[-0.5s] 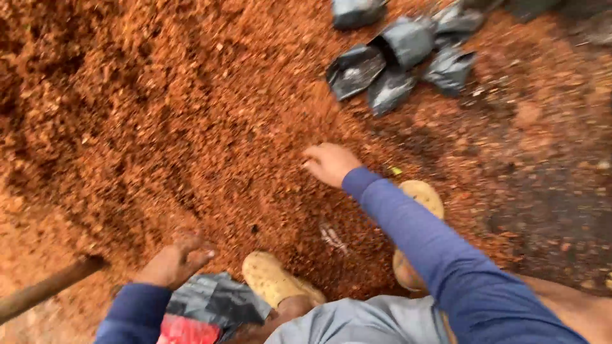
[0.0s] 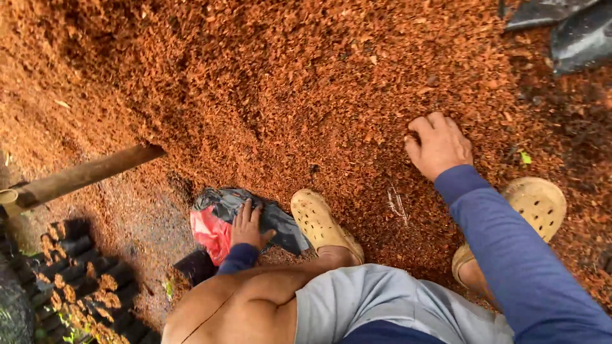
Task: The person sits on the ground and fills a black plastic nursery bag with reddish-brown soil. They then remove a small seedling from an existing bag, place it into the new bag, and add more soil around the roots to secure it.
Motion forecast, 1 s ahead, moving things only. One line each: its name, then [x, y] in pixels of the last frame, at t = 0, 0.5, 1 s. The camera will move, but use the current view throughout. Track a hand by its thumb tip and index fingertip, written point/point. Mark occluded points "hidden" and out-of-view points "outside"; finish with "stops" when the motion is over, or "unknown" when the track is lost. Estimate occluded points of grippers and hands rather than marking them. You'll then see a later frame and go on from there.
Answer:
flat black plastic nursery bag: [275, 226] [263, 201] [294, 194]
left hand: [272, 231]/[259, 209] [250, 194]/[246, 191] [264, 170]/[238, 175]
right hand: [408, 140]/[414, 131] [402, 140]/[405, 132] [302, 167]/[307, 178]

